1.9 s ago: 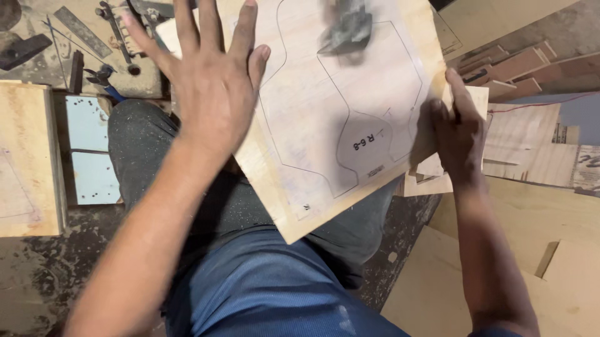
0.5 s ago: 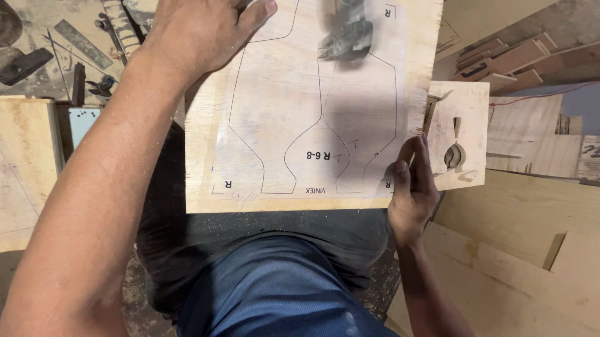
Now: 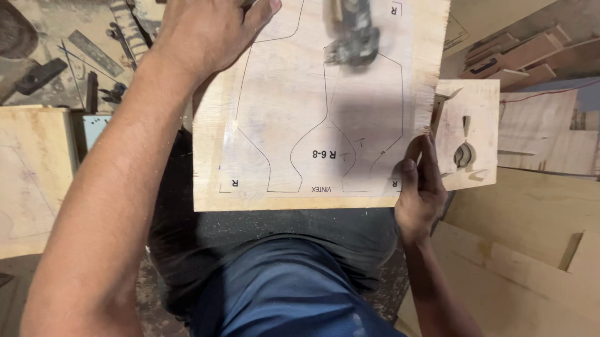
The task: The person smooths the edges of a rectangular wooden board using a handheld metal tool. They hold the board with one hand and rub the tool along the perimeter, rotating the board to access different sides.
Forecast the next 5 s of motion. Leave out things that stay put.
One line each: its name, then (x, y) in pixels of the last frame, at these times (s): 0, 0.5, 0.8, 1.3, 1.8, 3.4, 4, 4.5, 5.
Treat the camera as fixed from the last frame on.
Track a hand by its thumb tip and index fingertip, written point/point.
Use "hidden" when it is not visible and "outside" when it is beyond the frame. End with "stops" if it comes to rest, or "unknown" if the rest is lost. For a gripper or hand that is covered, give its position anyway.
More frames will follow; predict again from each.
plywood board with printed R 6-8 template: (318, 95) (319, 94) (319, 93) (319, 90) (320, 85) (319, 78) (321, 77) (322, 70) (321, 59)
left hand: (274, 3)/(256, 1) outside outside outside outside outside outside (287, 92)/(278, 44) (293, 188)/(292, 123)
right hand: (408, 163)/(428, 139) (409, 160)/(429, 136) (408, 157)/(424, 134) (409, 156)/(425, 133) (410, 154)/(427, 131) (414, 146)/(428, 122) (417, 142)/(429, 117) (423, 128)/(435, 100) (434, 97)/(443, 75)

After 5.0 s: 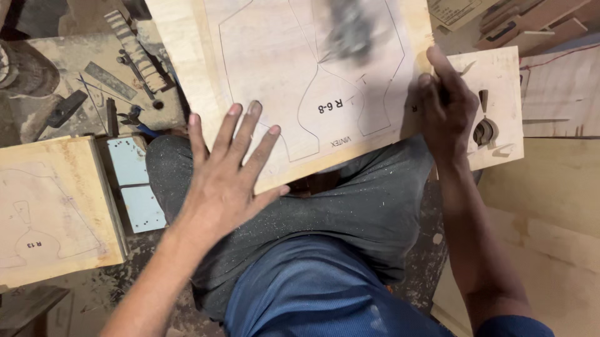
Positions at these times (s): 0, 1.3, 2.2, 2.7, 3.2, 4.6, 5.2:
plywood board with printed R 6-8 template: (302, 54) (278, 60) (271, 56) (269, 53) (271, 49) (268, 43) (271, 35)
left hand: (289, 189)/(278, 125) (341, 193)/(309, 140) (352, 187)/(312, 140) (351, 184)/(313, 136) (350, 182)/(314, 133) (335, 176)/(309, 121) (322, 173)/(302, 112)
right hand: (427, 77)/(435, 52) (402, 10)/outside outside outside outside outside outside

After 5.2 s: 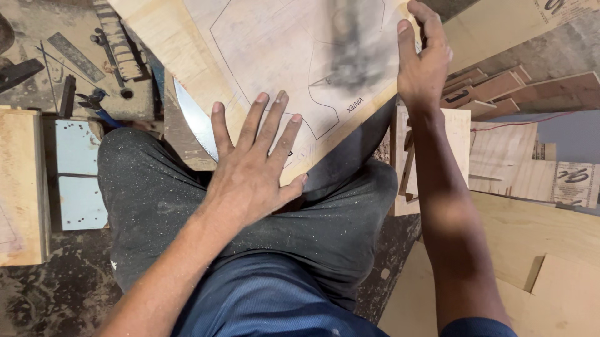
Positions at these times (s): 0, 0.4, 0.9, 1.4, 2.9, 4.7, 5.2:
plywood board with printed R 6-8 template: (279, 39) (282, 38) (294, 37) (315, 39) (355, 46) (359, 52) (368, 52)
left hand: (304, 181)/(296, 118) (300, 172)/(294, 106) (297, 128)/(288, 89) (293, 120)/(292, 80) (272, 52)/(281, 29) (281, 44)/(266, 23) unknown
right hand: (404, 23)/(412, 7) (407, 28)/(413, 9) (410, 38)/(424, 17) (421, 63)/(436, 36) (410, 144)/(422, 122) (395, 160)/(398, 144) (396, 155)/(400, 140)

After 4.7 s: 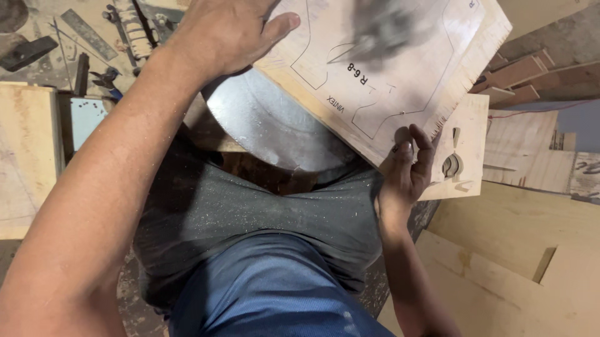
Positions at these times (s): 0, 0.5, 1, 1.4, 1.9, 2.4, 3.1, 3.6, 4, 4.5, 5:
plywood board with printed R 6-8 template: (375, 30) (384, 32) (381, 30) (358, 22) (340, 13) (326, 12) (321, 11) (295, 8) (261, 21) (234, 29) (222, 33)
right hand: (408, 145)/(412, 129) (409, 140)/(414, 126) (422, 122)/(429, 106) (436, 86)/(447, 71) (452, 60)/(457, 43) (457, 18)/(452, 6) (457, 8)/(450, 10) (317, 94)/(366, 57) (330, 96)/(355, 75) (349, 100)/(354, 69) (343, 104)/(347, 73)

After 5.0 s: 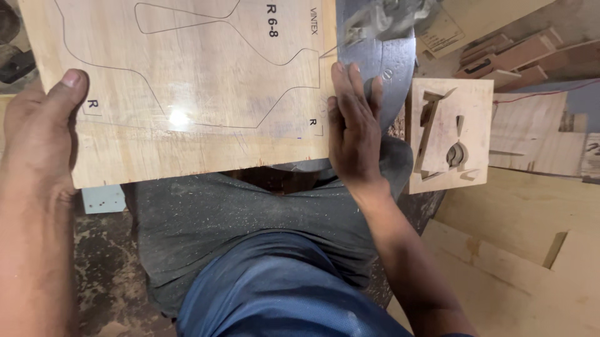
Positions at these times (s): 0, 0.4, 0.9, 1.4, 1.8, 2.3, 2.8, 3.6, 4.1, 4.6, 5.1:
plywood board with printed R 6-8 template: (202, 36) (198, 30) (200, 28) (200, 23) (200, 18) (194, 27) (213, 79) (272, 156) (274, 158) (272, 150) (262, 148)
left hand: (78, 76)/(90, 65) (76, 74)/(86, 61) (81, 73)/(93, 68) (80, 68)/(98, 65) (86, 73)/(90, 56) outside (62, 36)/(33, 40) (192, 236)/(197, 219) (204, 242)/(206, 232) (202, 234)/(205, 221) (189, 229)/(193, 217)
right hand: (334, 99)/(336, 66) (334, 93)/(334, 62) (335, 86)/(333, 59) (337, 82)/(337, 55) (341, 75)/(340, 82) (339, 65)/(337, 56) (347, 51)/(342, 41) (342, 37)/(346, 29) (337, 31)/(339, 34) (335, 31)/(352, 14) (337, 38)/(339, 19)

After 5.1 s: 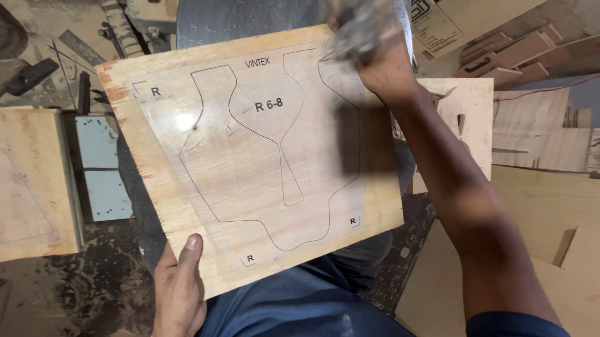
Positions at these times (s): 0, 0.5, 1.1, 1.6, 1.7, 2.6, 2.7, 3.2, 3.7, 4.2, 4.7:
plywood board with printed R 6-8 template: (264, 155) (263, 152) (251, 140) (239, 126) (239, 127) (223, 87) (219, 84) (213, 70) (208, 57) stops
left hand: (194, 238)/(197, 225) (190, 232)/(191, 220) (159, 209)/(162, 200) (124, 181)/(134, 173) (124, 177)/(133, 167) (75, 65)/(79, 78) (77, 53)/(70, 57) (73, 19)/(64, 22) (82, 21)/(72, 21) (74, 14)/(68, 14) (70, 9)/(72, 13)
right hand: (336, 45)/(338, 26) (347, 20)/(343, 13) (369, 24)/(355, 16) (359, 42)/(353, 22) (355, 45)/(348, 31) (366, 43)/(354, 29) (367, 44)/(360, 24) (364, 53)/(365, 18) (368, 41)/(366, 11) (359, 39)/(352, 30) (359, 41)/(358, 30)

